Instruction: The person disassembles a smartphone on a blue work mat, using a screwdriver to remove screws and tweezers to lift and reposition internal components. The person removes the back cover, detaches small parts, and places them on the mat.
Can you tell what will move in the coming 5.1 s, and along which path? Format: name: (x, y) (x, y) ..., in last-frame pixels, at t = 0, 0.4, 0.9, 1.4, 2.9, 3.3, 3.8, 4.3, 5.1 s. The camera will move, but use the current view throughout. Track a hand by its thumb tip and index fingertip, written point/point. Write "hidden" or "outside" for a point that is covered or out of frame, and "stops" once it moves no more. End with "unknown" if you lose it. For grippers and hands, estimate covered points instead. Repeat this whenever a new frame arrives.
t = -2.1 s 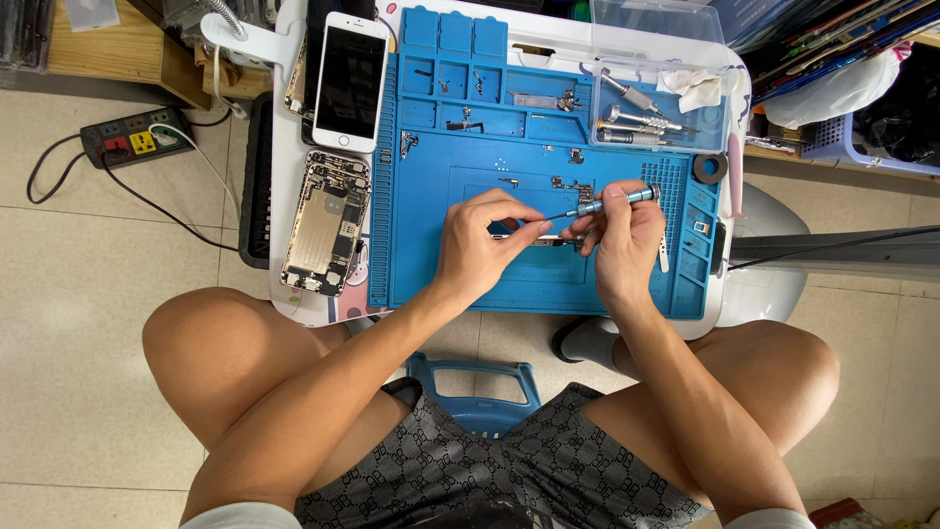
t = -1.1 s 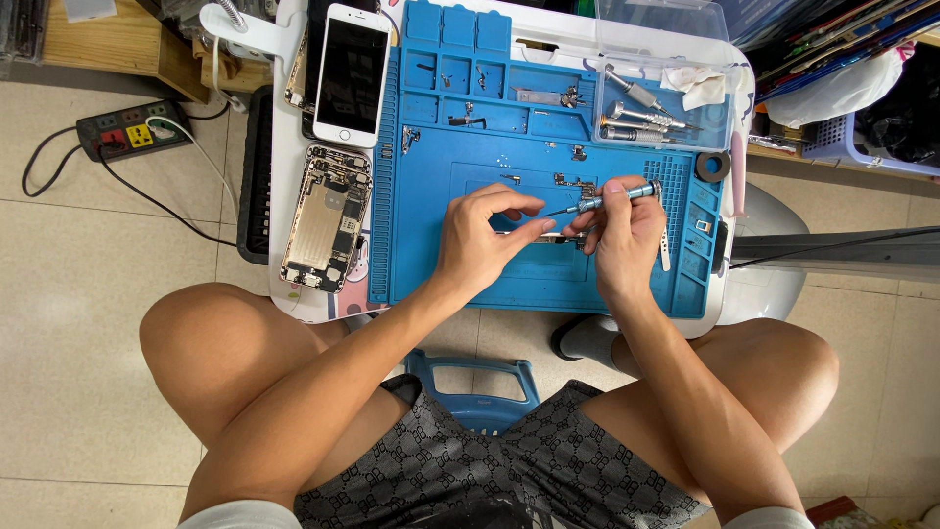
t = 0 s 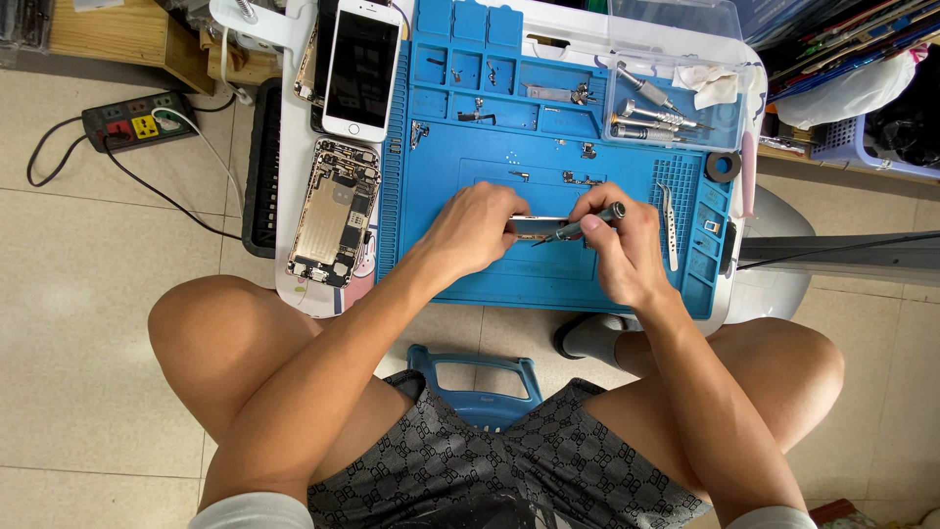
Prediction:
blue precision screwdriver: (585, 223) (565, 222) (555, 224) (555, 224) hidden hidden hidden hidden hidden
left hand: (510, 233)/(524, 217) (509, 236)/(526, 218) (508, 235)/(524, 221) (509, 234)/(522, 222) (507, 228)/(501, 228) stops
right hand: (587, 209)/(573, 218) (555, 217)/(558, 220) (545, 217)/(551, 223) (543, 217)/(549, 224) (531, 208)/(526, 209) (532, 209)/(529, 207) (530, 212)/(534, 211) (534, 204)/(538, 204) (531, 210)/(531, 212)

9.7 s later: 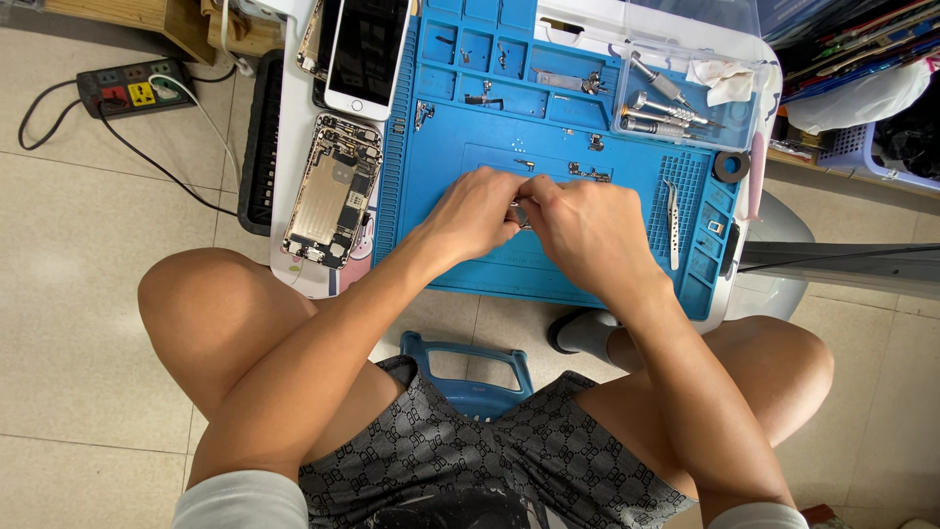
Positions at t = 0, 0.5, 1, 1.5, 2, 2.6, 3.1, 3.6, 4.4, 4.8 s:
blue precision screwdriver: hidden hidden hidden hidden hidden (568, 221) (664, 231) (749, 224) (726, 218) (726, 224)
left hand: (511, 226)/(507, 221) (507, 223)/(511, 219) (509, 227)/(504, 223) (511, 225)/(509, 219) (509, 223)/(507, 219) (512, 225)/(526, 214) stops
right hand: (533, 198)/(542, 205) (541, 199)/(539, 195) (528, 204)/(534, 207) (534, 197)/(540, 208) (533, 198)/(542, 209) (559, 209)/(560, 186) (676, 219)/(692, 196) (737, 216)/(756, 185) (720, 222)/(731, 200) (610, 232)/(611, 203)

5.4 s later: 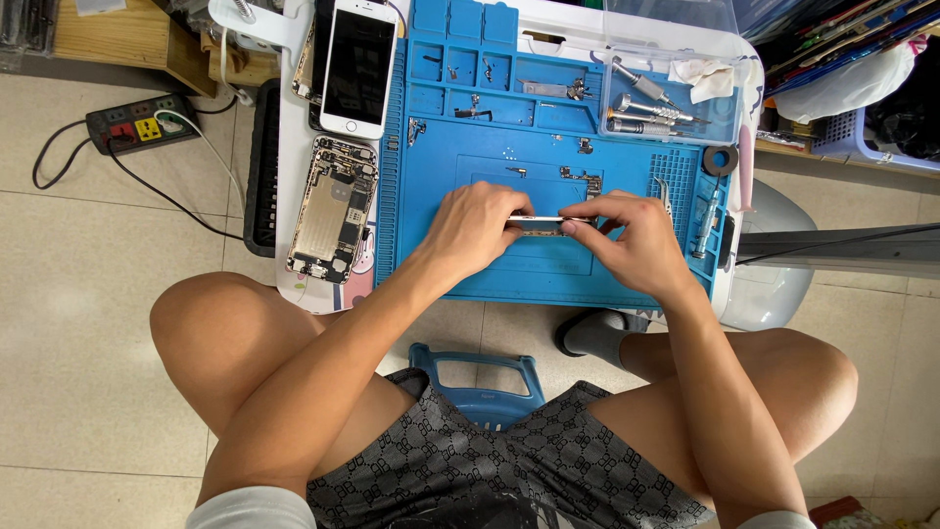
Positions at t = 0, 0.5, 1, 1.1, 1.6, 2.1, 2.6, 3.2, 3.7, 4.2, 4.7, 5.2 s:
gold phone back housing: (533, 225) (536, 229) (535, 227) (537, 226) (537, 225) (548, 208) (558, 176) (553, 179) (553, 181) (552, 179) (552, 178) (529, 206)
left hand: (517, 230)/(527, 218) (518, 231)/(524, 227) (516, 232)/(522, 222) (516, 230)/(524, 221) (515, 230)/(524, 219) (543, 203)/(541, 148) (559, 222)/(561, 205) (539, 219)/(554, 200) (544, 215)/(551, 200) (534, 209)/(544, 173) (542, 211)/(549, 175) (498, 221)/(518, 203)
right hand: (570, 224)/(561, 214) (572, 225)/(560, 224) (574, 227)/(565, 210) (579, 229)/(569, 214) (578, 220)/(577, 223) (605, 202)/(599, 199) (617, 192)/(611, 186) (618, 206)/(621, 201) (616, 210)/(619, 205) (601, 206)/(595, 197) (557, 232)/(545, 240) (672, 204)/(676, 205)

